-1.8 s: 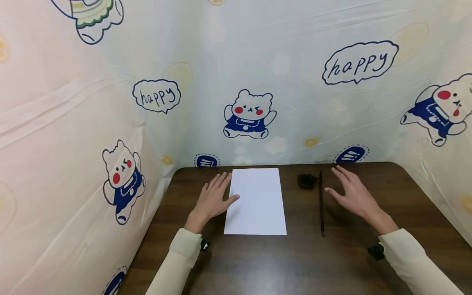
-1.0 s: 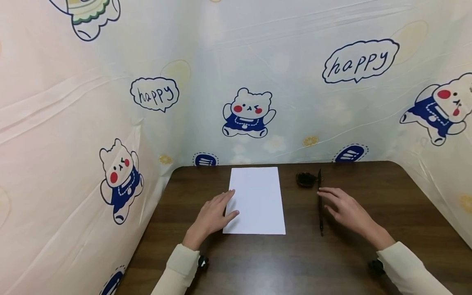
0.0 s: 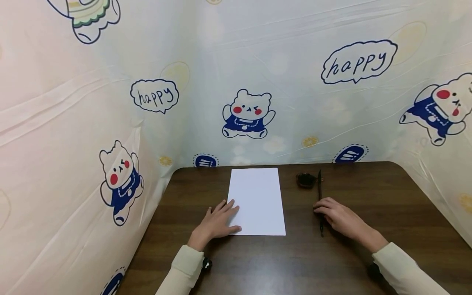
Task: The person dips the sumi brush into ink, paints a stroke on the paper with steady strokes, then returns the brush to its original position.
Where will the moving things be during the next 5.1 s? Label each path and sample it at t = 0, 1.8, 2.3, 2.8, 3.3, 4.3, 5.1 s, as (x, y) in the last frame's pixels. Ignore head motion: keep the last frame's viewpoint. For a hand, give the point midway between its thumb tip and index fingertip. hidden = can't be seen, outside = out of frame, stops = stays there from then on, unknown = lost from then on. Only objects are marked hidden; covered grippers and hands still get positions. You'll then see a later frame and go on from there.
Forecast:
dark sumi brush: (321, 203) hidden (321, 187) (322, 181) (325, 175) (328, 167) (328, 170)

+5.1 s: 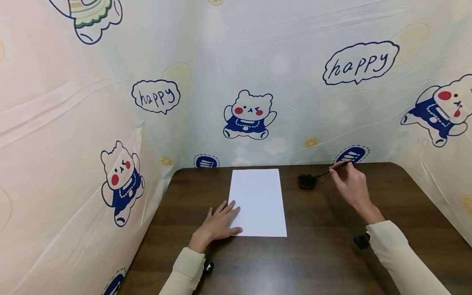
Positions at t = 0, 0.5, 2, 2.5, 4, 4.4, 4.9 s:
dark sumi brush: (330, 170) (331, 170) (334, 171) (339, 173) (344, 172) (340, 172) (345, 178)
right hand: (327, 169) (329, 167) (333, 167) (339, 169) (344, 167) (341, 170) (346, 174)

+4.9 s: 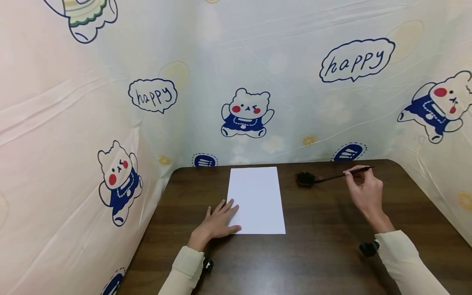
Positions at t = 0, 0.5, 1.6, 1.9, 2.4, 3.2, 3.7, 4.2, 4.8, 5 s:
dark sumi brush: (342, 175) (345, 175) (341, 179) (342, 179) (344, 179) (347, 172) (343, 167) (333, 162) (317, 160) (310, 160)
right hand: (343, 171) (347, 170) (342, 175) (343, 176) (345, 176) (349, 168) (343, 164) (331, 160) (315, 157) (309, 157)

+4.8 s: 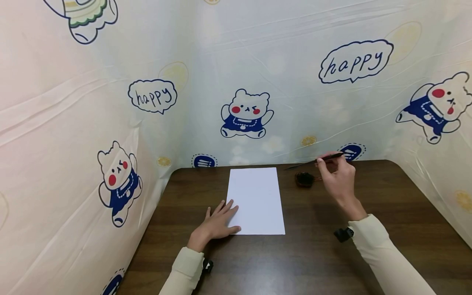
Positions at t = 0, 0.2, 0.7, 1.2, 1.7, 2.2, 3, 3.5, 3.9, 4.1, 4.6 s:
dark sumi brush: (316, 161) (310, 160) (299, 162) (288, 163) (278, 164) (267, 167) (259, 172) (256, 175) (254, 180) stops
right hand: (314, 158) (309, 158) (296, 158) (284, 159) (274, 160) (263, 163) (254, 169) (251, 172) (250, 175) stops

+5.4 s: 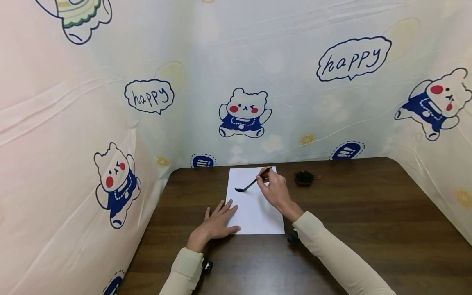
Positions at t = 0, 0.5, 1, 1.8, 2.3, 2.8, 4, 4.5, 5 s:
dark sumi brush: (256, 180) (260, 179) (267, 178) (275, 179) (280, 178) (282, 178) (287, 178) (289, 178) (292, 177)
right hand: (252, 176) (256, 176) (262, 175) (271, 174) (276, 175) (279, 174) (283, 174) (285, 174) (288, 173)

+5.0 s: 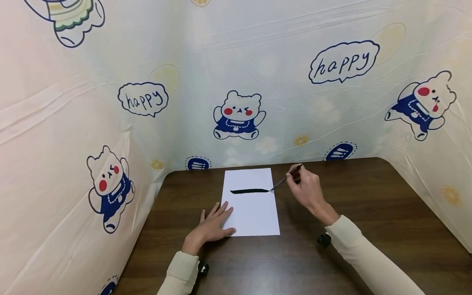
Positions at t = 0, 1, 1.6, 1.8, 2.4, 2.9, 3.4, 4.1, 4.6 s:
dark sumi brush: (286, 178) (295, 171) (304, 168) (307, 167) (311, 167) (314, 167) (316, 169) (316, 176) (314, 180)
right hand: (282, 174) (290, 170) (298, 166) (301, 166) (307, 166) (309, 168) (310, 171) (308, 180) (307, 186)

